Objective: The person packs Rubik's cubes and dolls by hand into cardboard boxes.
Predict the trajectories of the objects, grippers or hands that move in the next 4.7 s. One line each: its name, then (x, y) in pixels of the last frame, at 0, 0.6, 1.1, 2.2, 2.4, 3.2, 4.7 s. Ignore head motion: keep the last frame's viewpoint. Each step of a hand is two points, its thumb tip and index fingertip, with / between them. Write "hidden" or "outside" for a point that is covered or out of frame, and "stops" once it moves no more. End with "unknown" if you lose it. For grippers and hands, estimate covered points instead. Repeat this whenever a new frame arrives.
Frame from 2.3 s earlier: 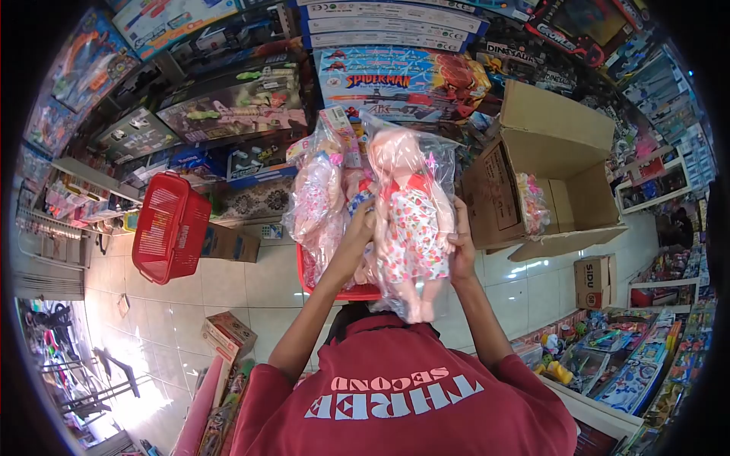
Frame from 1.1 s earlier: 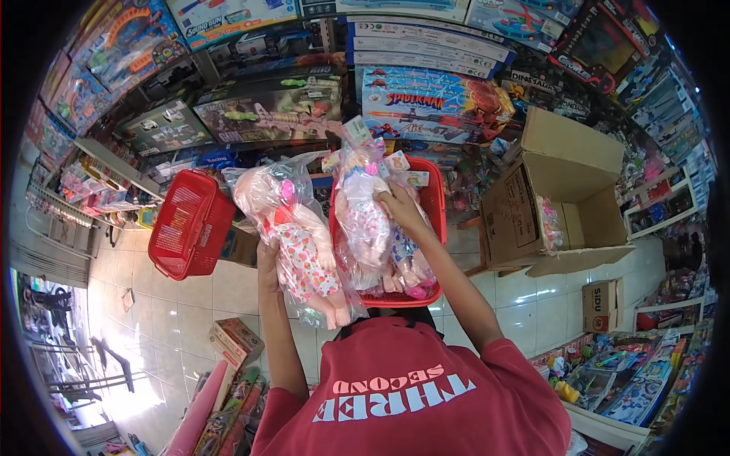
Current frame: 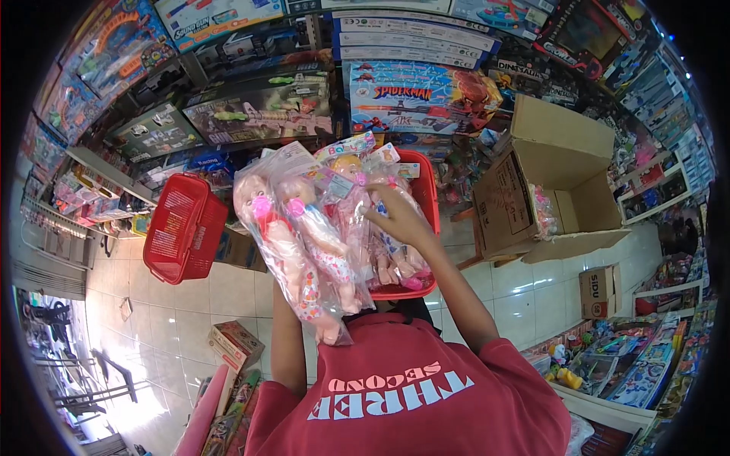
bagged doll in blue floral outfit: (394, 234) (396, 227) (403, 208) (535, 275) (569, 294) (627, 253) (589, 182)
right hand: (369, 216)/(370, 188) (392, 210)/(401, 194) (416, 210)/(421, 195) (535, 271)/(519, 252) (569, 292)/(557, 263) (632, 259)/(627, 240) (586, 192)/(582, 185)

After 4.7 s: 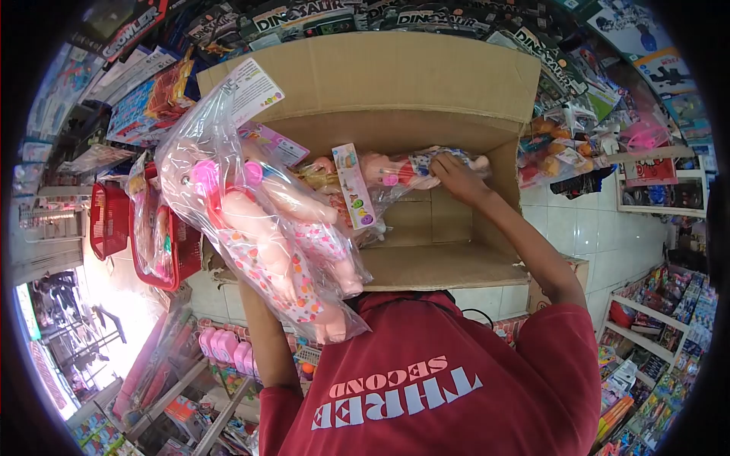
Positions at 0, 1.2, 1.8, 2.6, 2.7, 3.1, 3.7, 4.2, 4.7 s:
bagged doll in red-collared fruit-print outfit: hidden (333, 220) (296, 226) (341, 196) (367, 187) (414, 199) (428, 233) stops
bagged doll in pink-dotted outfit with blue trim: hidden (433, 189) (418, 216) (462, 236) (462, 236) (462, 236) hidden hidden hidden
right hand: (444, 180)/(432, 169) (428, 188)/(409, 144) (448, 213)/(435, 202) (417, 195)/(400, 173) (419, 193)/(395, 156) (450, 210)/(432, 179) (440, 239)/(424, 209) (435, 224)/(426, 190) (315, 355)/(303, 342)

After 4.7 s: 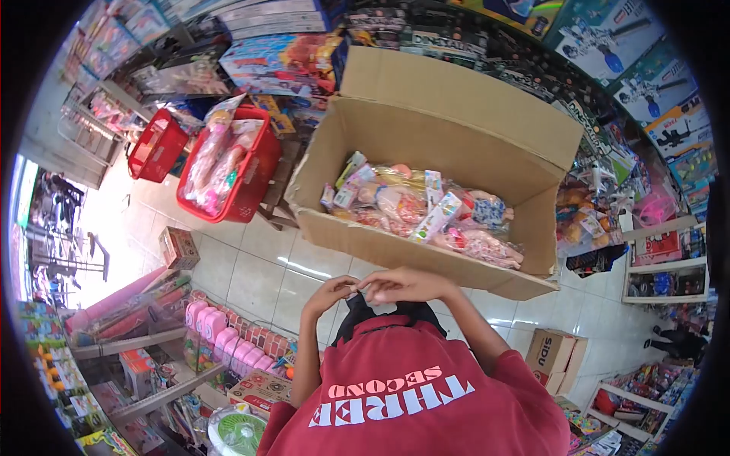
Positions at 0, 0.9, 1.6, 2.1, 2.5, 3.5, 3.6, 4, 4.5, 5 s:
bagged blonde doll in pink floral dress: (208, 154) (208, 154) (208, 154) (208, 152) (212, 155) (181, 158) (179, 170) (183, 191) (183, 195) (181, 185)
bagged doll in red-sleeved floral outfit: (232, 160) (232, 160) (232, 160) (232, 160) (232, 160) (232, 160) (232, 160) (232, 160) (228, 171) (209, 155)
left hand: (353, 289)/(357, 285) (298, 322)/(301, 321) (184, 222)/(183, 219) (186, 177)/(181, 168) (192, 182)/(188, 168) (142, 168)/(146, 163) (145, 169)/(151, 166) (159, 182)/(167, 180) (159, 188)/(167, 188) (154, 178)/(168, 172)
right hand: (379, 296)/(366, 286) (339, 280)/(347, 278) (192, 188)/(195, 190) (202, 150)/(215, 136) (209, 144)/(219, 140) (180, 134)/(175, 135) (177, 146)/(171, 149) (195, 163)/(197, 164) (225, 159)/(238, 143) (214, 143)/(219, 129)

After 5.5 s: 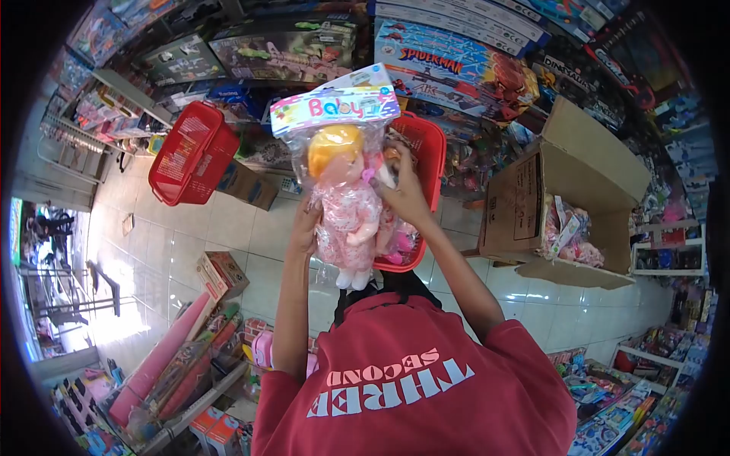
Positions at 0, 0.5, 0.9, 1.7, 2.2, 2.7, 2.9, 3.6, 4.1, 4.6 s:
bagged blonde doll in pink floral dress: (346, 211) (321, 225) (302, 227) (322, 224) (355, 217) hidden hidden hidden hidden hidden
bagged doll in red-sleeved floral outfit: (382, 194) (356, 217) (343, 230) (363, 229) (399, 225) hidden hidden hidden hidden hidden
bagged doll in green dress and pink boots: (401, 243) (401, 243) (403, 228) (427, 207) (434, 211) (521, 265) (544, 296) (608, 308) (624, 226) (561, 203)
left hand: (318, 203)/(328, 187) (293, 214)/(310, 200) (283, 220)/(302, 209) (309, 206)/(326, 198) (355, 198)/(369, 189) unknown
right hand: (377, 180)/(384, 147) (377, 187)/(375, 171) (399, 205)/(408, 171) (441, 189)/(441, 172) (454, 221)/(456, 196) (531, 295)/(532, 253) (555, 321)/(550, 277) (606, 337)/(619, 299) (628, 255)/(630, 231) (571, 223)/(571, 208)

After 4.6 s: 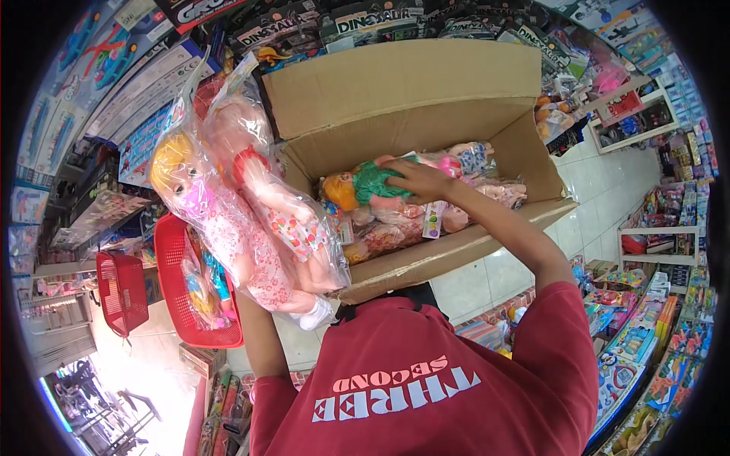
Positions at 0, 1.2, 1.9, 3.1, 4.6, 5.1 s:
bagged blonde doll in pink floral dress: hidden (317, 188) (274, 206) (464, 143) (461, 150) (462, 151)
bagged doll in red-sleeved floral outfit: hidden (386, 172) (393, 231) (388, 222) stops
right hand: (408, 199)/(390, 185) (400, 168)/(381, 133) (397, 224)/(379, 204) (491, 144)/(479, 115) (480, 174)/(475, 157) (529, 193)/(513, 185)

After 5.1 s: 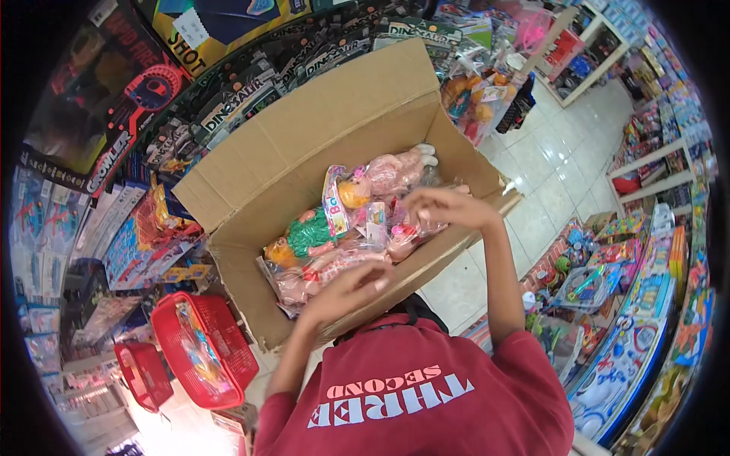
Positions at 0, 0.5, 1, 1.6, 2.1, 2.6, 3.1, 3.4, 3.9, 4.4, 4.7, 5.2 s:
bagged doll in blue top and yellow skirt: (201, 357) (201, 357) (201, 357) (201, 357) (201, 357) (201, 357) (204, 364) (200, 367) (175, 369) (159, 353) (155, 352) (165, 350)
bagged orange-haired doll in teal dress: (205, 340) (205, 340) (205, 340) (205, 340) (205, 340) (205, 340) (205, 340) (205, 340) (205, 340) (205, 340) (209, 337) (198, 354)
left hand: (384, 284)/(390, 268) (393, 346)/(395, 342) (352, 344)/(346, 340) (321, 378)/(320, 374) (299, 406)/(302, 398) (202, 388)/(204, 379) (197, 369)/(198, 357) (189, 370)/(191, 360) (148, 361)/(154, 354) (142, 348)/(148, 343) (138, 347)/(145, 344) (145, 339)/(153, 336)
right hand: (420, 219)/(407, 212) (408, 326)/(403, 326) (400, 362)/(399, 360) (358, 405)/(359, 403) (341, 406)/(343, 403) (246, 401)/(247, 397) (204, 373)/(210, 362) (198, 375)/(208, 363) (181, 388)/(181, 379) (181, 373)/(181, 359) (210, 355)/(221, 342) (199, 365)/(208, 356)

